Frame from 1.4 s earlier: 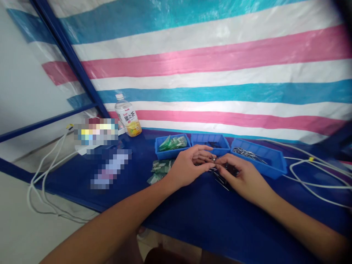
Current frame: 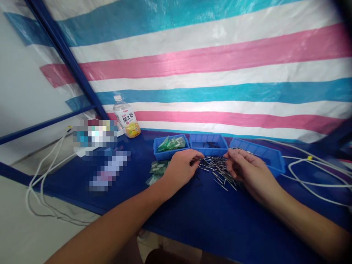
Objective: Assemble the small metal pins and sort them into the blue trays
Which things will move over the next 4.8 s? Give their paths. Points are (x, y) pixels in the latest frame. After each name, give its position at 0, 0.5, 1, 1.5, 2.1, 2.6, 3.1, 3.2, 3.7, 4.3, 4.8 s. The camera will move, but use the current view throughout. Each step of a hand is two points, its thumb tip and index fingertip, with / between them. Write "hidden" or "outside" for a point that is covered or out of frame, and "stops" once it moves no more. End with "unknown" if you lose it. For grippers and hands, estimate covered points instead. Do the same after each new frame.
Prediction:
left hand: (199, 162)/(205, 159) (213, 166)/(212, 165) (212, 165)/(214, 153) (212, 165)/(217, 159) (212, 165)/(202, 155) (210, 168)/(209, 155) (214, 170)/(211, 152) (213, 167)/(209, 148) (209, 162)/(218, 158) (211, 167)/(204, 157) (217, 167)/(208, 143)
right hand: (227, 150)/(225, 158) (216, 169)/(216, 169) (222, 167)/(216, 160) (216, 169)/(212, 166) (222, 162)/(219, 162) (217, 170)/(215, 170) (217, 170)/(215, 165) (218, 168)/(215, 166) (214, 172)/(211, 168) (219, 168)/(209, 164) (217, 164)/(213, 165)

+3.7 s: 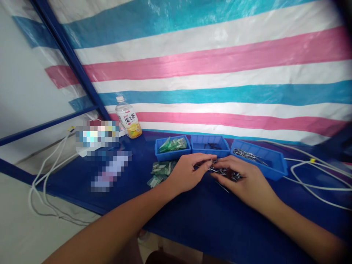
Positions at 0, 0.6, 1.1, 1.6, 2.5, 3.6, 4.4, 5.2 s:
small metal pin: (212, 164) (213, 163) (215, 159) (240, 147) hidden hidden hidden hidden
left hand: (211, 164)/(220, 160) (213, 168)/(206, 158) (219, 169)/(210, 145) (208, 173)/(213, 162) (200, 163)/(206, 161) (197, 157)/(205, 139) (211, 173)/(213, 167) (204, 160)/(214, 158)
right hand: (215, 174)/(212, 170) (220, 169)/(211, 165) (218, 165)/(215, 167) (239, 147)/(235, 152) (235, 148)/(230, 157) (231, 150)/(226, 161) (216, 173)/(212, 169) (217, 172)/(213, 168)

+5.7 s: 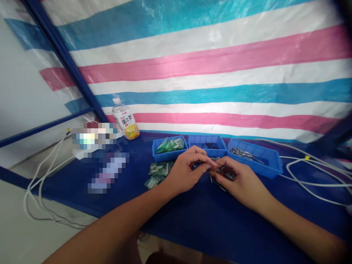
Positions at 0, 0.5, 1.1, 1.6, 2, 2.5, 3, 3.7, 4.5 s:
small metal pin: (214, 164) (212, 158) (212, 163) (212, 158) (209, 163) (212, 158) (238, 147) hidden hidden
left hand: (209, 165)/(216, 168) (209, 162)/(211, 153) (211, 165)/(218, 159) (208, 161)/(204, 148) (209, 165)/(207, 150) (210, 165)/(210, 146) (222, 201)/(221, 175) (204, 168)/(209, 168) (211, 164)/(214, 158)
right hand: (212, 173)/(212, 172) (218, 166)/(214, 157) (215, 170)/(211, 165) (220, 165)/(216, 162) (216, 168)/(211, 167) (214, 166)/(210, 169) (236, 146)/(229, 154) (230, 148)/(222, 159) (215, 172)/(211, 164)

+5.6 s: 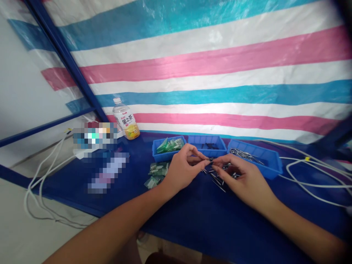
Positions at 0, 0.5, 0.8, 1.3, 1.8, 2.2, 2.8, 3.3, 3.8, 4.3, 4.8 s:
small metal pin: (211, 161) (212, 165) (215, 159) (213, 166) (210, 163) (215, 161) (237, 143) hidden hidden hidden hidden
left hand: (210, 163)/(199, 157) (211, 171)/(210, 163) (212, 167)/(213, 156) (211, 167)/(215, 163) (211, 168)/(202, 161) (213, 167)/(211, 157) (210, 176)/(211, 164) (203, 169)/(208, 169) (205, 162)/(211, 161) (212, 164)/(213, 162) (213, 172)/(217, 162)
right hand: (216, 167)/(213, 164) (215, 172)/(215, 170) (220, 169)/(217, 157) (213, 171)/(214, 168) (214, 169)/(211, 163) (214, 170)/(211, 173) (232, 148)/(232, 152) (226, 150)/(226, 161) (212, 173)/(212, 173) (217, 173)/(217, 174) (218, 169)/(217, 164)

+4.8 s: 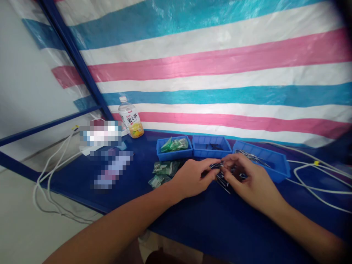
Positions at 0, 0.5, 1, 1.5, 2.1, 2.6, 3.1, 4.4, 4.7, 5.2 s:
small metal pin: hidden hidden hidden hidden hidden hidden hidden (215, 164) (221, 162) (222, 162)
left hand: (219, 173)/(223, 162) (213, 164)/(213, 160) (215, 169)/(212, 157) (217, 167)/(213, 148) (202, 164)/(203, 160) (201, 190)/(195, 159) (198, 183)/(202, 167) (214, 159)/(219, 150) (219, 166)/(225, 156) (221, 165)/(225, 157)
right hand: (223, 169)/(223, 164) (216, 176)/(217, 170) (221, 171)/(214, 169) (220, 166)/(217, 168) (234, 151)/(229, 160) (231, 154)/(227, 163) (230, 155)/(227, 164) (220, 172)/(211, 171) (225, 166)/(224, 165) (227, 166)/(228, 161)

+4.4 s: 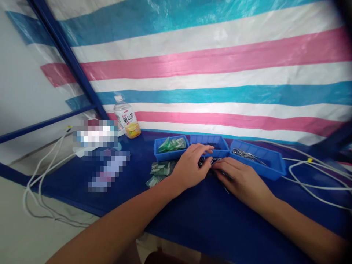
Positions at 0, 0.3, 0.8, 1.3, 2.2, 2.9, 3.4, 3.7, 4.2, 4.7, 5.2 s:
small metal pin: (213, 164) (219, 161) (220, 161) (218, 159) (220, 159) (218, 164) (216, 165) (217, 163) (220, 156) hidden hidden
left hand: (211, 158)/(217, 150) (217, 166)/(222, 156) (219, 165)/(223, 157) (218, 163)/(215, 157) (219, 163)/(218, 153) (219, 166)/(221, 161) (215, 168)/(214, 164) (218, 164)/(215, 159) (214, 166)/(214, 155) (214, 177)/(209, 164) (203, 169)/(209, 163)
right hand: (217, 171)/(208, 171) (223, 165)/(222, 164) (224, 165)/(225, 160) (224, 166)/(225, 161) (224, 166)/(221, 157) (222, 166)/(220, 166) (220, 167)/(218, 167) (220, 167)/(218, 166) (221, 157)/(219, 162) (221, 156)/(218, 159) (220, 165)/(215, 165)

